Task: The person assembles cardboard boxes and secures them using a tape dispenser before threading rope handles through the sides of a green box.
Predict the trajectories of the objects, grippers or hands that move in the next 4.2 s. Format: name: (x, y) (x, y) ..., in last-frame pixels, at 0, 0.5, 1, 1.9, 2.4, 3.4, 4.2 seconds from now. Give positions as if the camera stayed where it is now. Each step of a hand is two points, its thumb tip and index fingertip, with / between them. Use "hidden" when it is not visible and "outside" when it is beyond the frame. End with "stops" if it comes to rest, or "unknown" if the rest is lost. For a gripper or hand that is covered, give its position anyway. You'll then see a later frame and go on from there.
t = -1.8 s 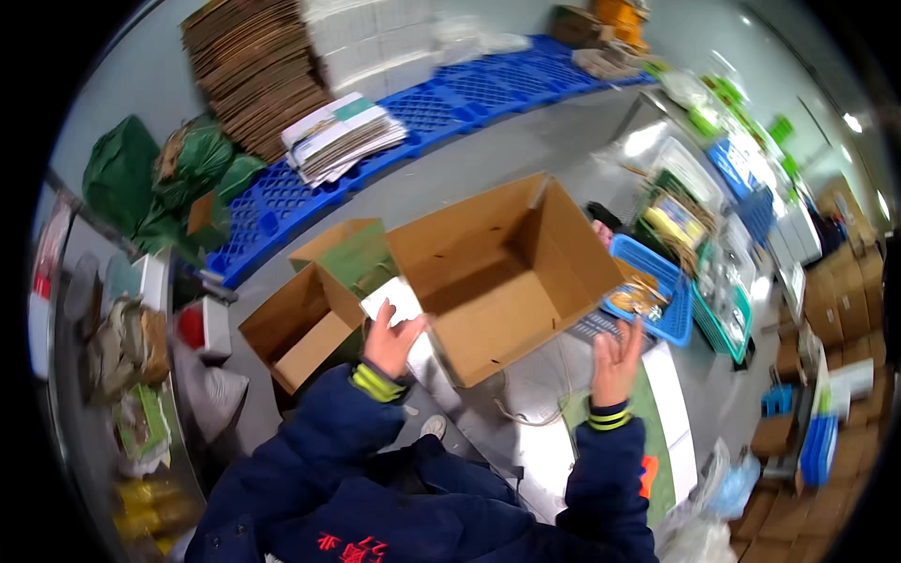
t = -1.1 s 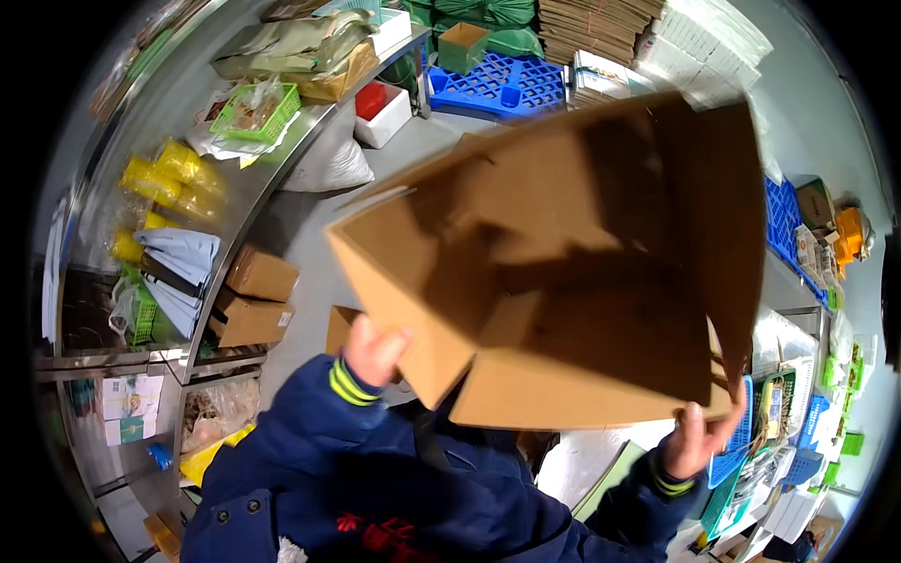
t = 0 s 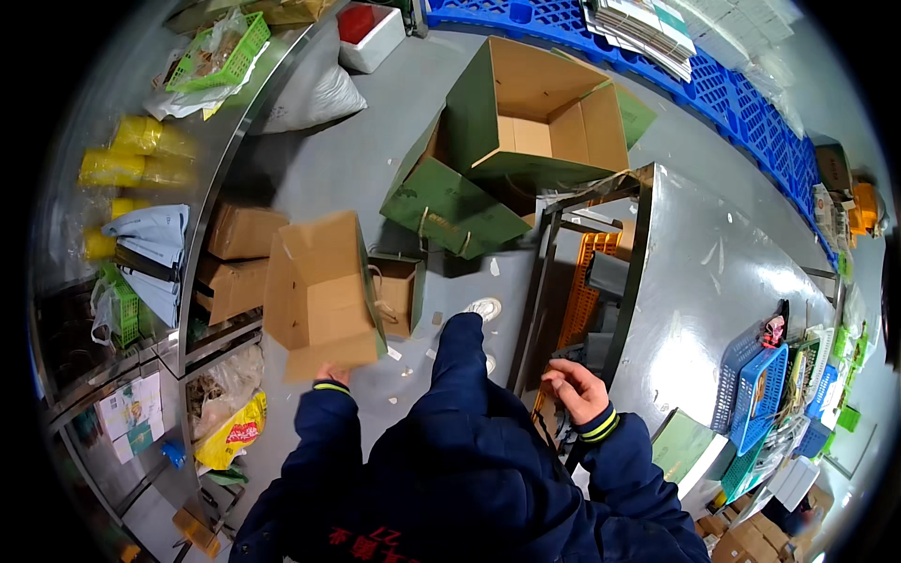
green cardboard box: (324, 296) (336, 299) (357, 293) hidden hidden hidden hidden
green cardboard box: (686, 449) (686, 449) (686, 449) (649, 510) (644, 526) (638, 501) (719, 552)
orange and blue tape dispenser: (748, 521) (748, 521) (748, 521) (662, 555) (660, 545) stops
left hand: (333, 362)/(329, 349) (336, 375)/(336, 366) (355, 309)/(357, 313) (659, 413)/(690, 402) (661, 418)/(683, 410) (655, 428)/(682, 412) (715, 519)/(765, 510)
right hand: (558, 383)/(552, 365) (551, 387)/(544, 371) (582, 420)/(586, 396) (630, 530)/(636, 534) (579, 552)/(579, 561) (565, 544)/(555, 544) outside

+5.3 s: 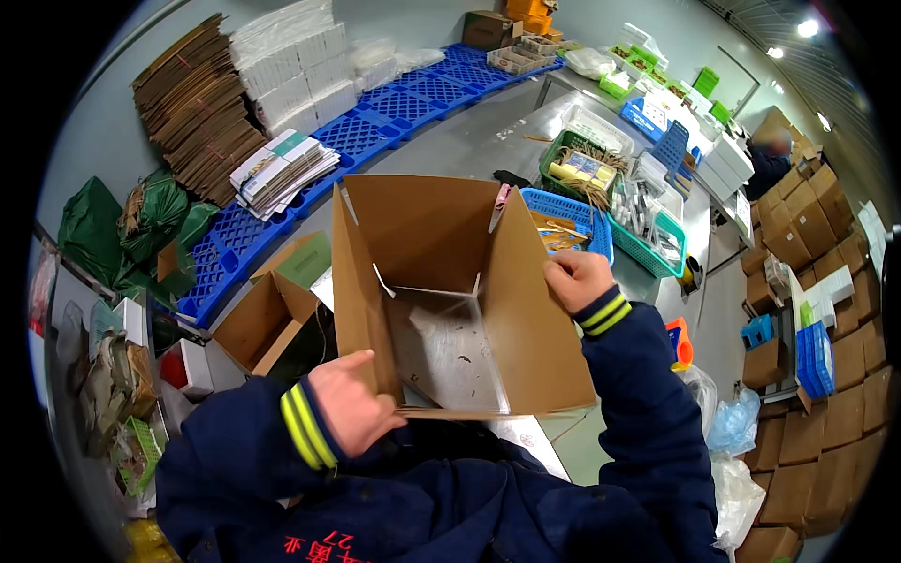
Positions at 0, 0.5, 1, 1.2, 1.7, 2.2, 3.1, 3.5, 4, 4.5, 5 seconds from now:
green cardboard box: (450, 298) (453, 273) (450, 296) (454, 300) (440, 306) (418, 293) (391, 316) (420, 309) (431, 309) (421, 301) (400, 265)
orange and blue tape dispenser: (679, 345) (679, 345) (679, 345) (679, 345) (679, 345) (679, 345) (662, 356) (528, 351) (528, 379) (477, 318) (484, 332)
left hand: (397, 429)/(367, 418) (442, 333)/(435, 316) (406, 256)/(398, 254) (407, 227)/(416, 217) (403, 261)/(392, 230) (364, 243)/(357, 218) (351, 250)/(330, 221) (382, 242)/(359, 219) (380, 248)/(362, 228) (376, 243)/(368, 236) (451, 278)/(457, 318)
right hand: (550, 264)/(549, 269) (481, 348)/(502, 352) (420, 318)/(426, 305) (422, 301)/(433, 265) (636, 350)/(645, 312) (461, 327)/(455, 331) (657, 361)/(665, 364) (562, 392)/(550, 360) (569, 419)/(562, 386) (509, 359)/(519, 346) (511, 379)/(521, 369)

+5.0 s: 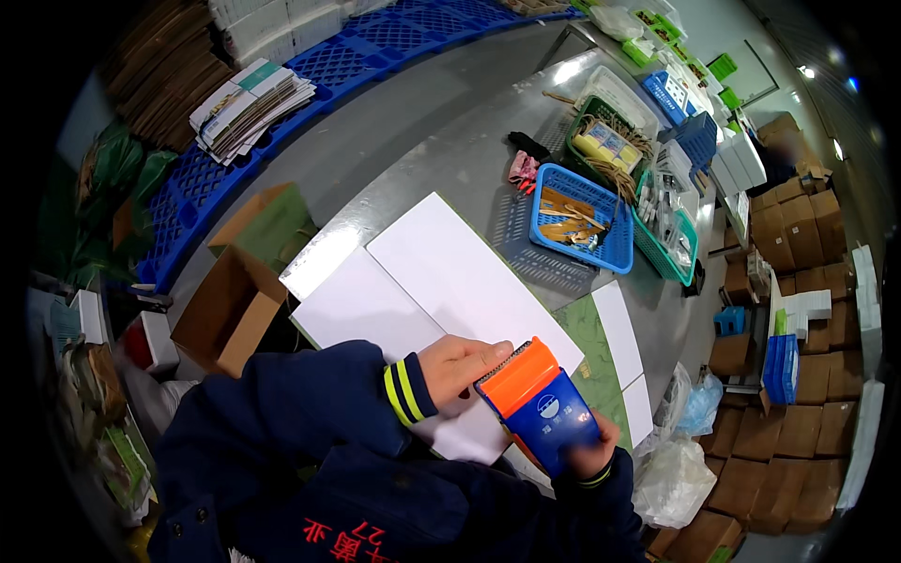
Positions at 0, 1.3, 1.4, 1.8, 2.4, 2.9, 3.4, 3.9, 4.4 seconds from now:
green cardboard box: (429, 312) (441, 311) (445, 311) (470, 319) (444, 334) (442, 338) (490, 335) (494, 330) (491, 328)
orange and blue tape dispenser: (541, 408) (488, 351) (482, 353) (511, 349) (576, 449) (556, 447) (565, 458) (585, 445) (600, 394)
left hand: (509, 349)/(505, 384) (390, 246)/(394, 256) (389, 248)/(392, 256) (445, 234)/(445, 201) (418, 215)/(417, 186) (429, 227)/(446, 185) (500, 442)/(547, 399) (513, 447)/(520, 425) (541, 441)/(567, 432)
right hand: (564, 452)/(562, 424) (506, 406)/(517, 388) (504, 407)/(515, 388) (508, 399)/(515, 386) (586, 487)/(591, 465) (554, 479)/(568, 463) (556, 489)/(566, 472) (535, 449)/(551, 444) (565, 400)/(589, 387)

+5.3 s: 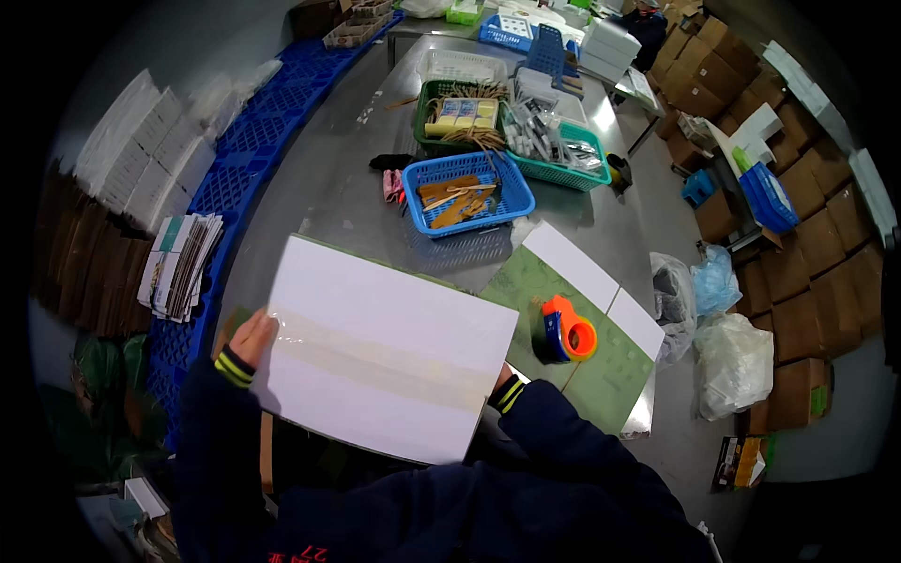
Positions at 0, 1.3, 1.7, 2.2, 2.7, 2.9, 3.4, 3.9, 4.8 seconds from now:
green cardboard box: (390, 349) (338, 342) (340, 341) (351, 310) (358, 294) (358, 294) (358, 294) (390, 339) (350, 335)
jute rope handle: hidden hidden hidden (551, 127) (472, 430) (465, 433) (440, 419) (448, 382) (444, 372)
jute rope handle: hidden hidden hidden (552, 131) (460, 428) (455, 434) (368, 406) (393, 404) (380, 439)
left hand: (267, 324)/(277, 309) (247, 367)/(240, 354) (251, 364)/(245, 354) (262, 354)/(259, 333) (458, 432)/(459, 387) (459, 423)/(463, 424) (341, 364)/(335, 328) (405, 317)/(423, 301) (424, 364)/(416, 356)
right hand: (461, 361)/(452, 357) (491, 165)/(493, 175) (489, 157)/(489, 169) (636, 157)/(619, 159) (483, 415)/(490, 410) (468, 407)/(464, 404) (451, 390)/(448, 397) (454, 363)/(449, 365) (447, 366)/(444, 363)

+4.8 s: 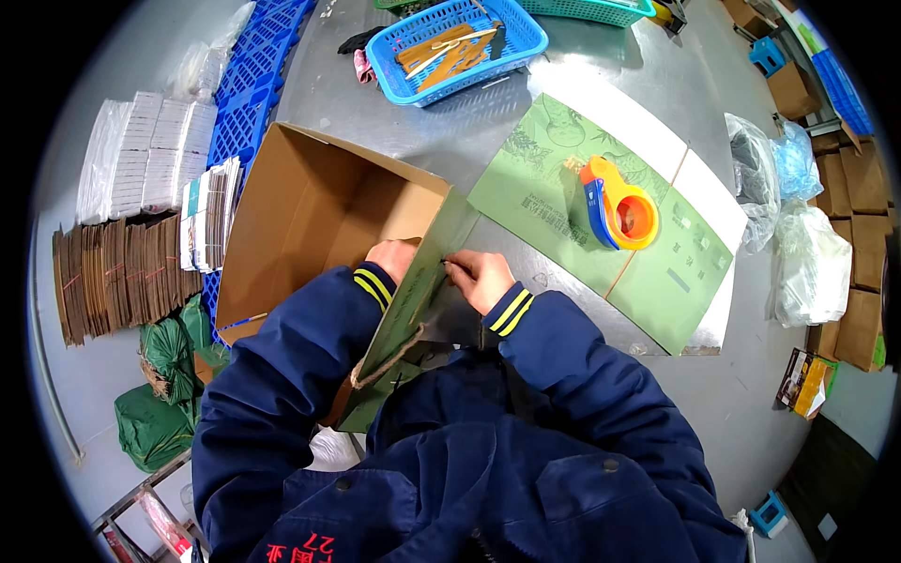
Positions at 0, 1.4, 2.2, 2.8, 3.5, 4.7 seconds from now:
jute rope handle: (448, 274) (627, 243) (489, 251) stops
left hand: (429, 265)/(422, 255) (376, 240)/(380, 227) (379, 307)/(387, 305) (391, 311)/(400, 310) stops
right hand: (450, 267)/(449, 263) (818, 321)/(816, 296) (413, 306)/(412, 298) (411, 305)/(411, 308) (411, 308)/(406, 305) (413, 306)/(411, 300)

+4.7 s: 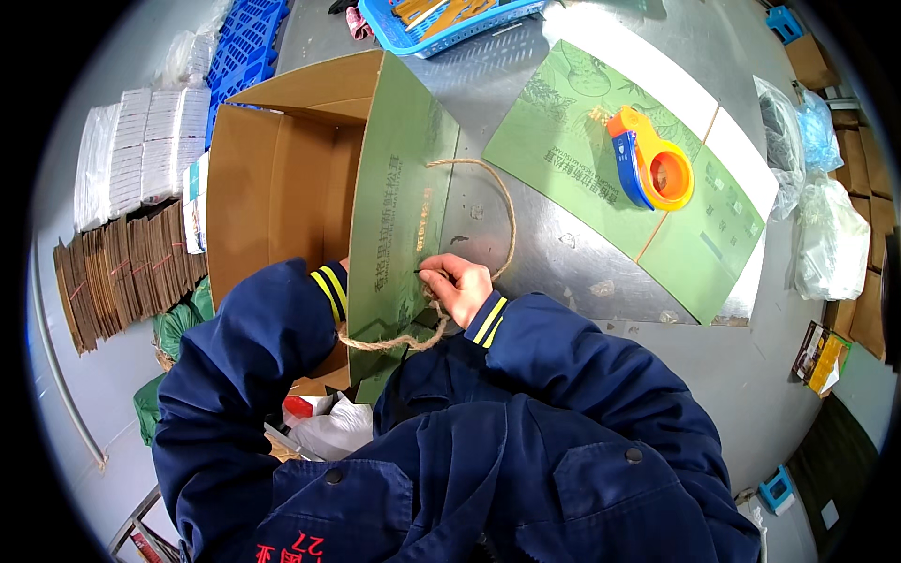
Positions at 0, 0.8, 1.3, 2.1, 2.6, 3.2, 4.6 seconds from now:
green cardboard box: (335, 214) (333, 214) (329, 216) (332, 213) (254, 210) (316, 204) (332, 251)
jute rope handle: (508, 208) (505, 204) (502, 204) (499, 202) (435, 175) (435, 175) hidden
jute rope handle: (391, 342) (390, 360) (389, 359) (390, 329) (358, 341) (471, 299) (489, 274)
left hand: (409, 281)/(418, 280) (408, 274)/(416, 274) (399, 269)/(407, 267) (400, 259)/(409, 257) (291, 286)/(311, 245) (260, 316)/(263, 307) (415, 219)/(420, 211)
right hand: (427, 274)/(424, 268) (415, 272)/(417, 267) (418, 278)/(425, 277) (416, 271)/(424, 266) (376, 292)/(360, 219) (476, 261)/(470, 288) (426, 204)/(427, 205)

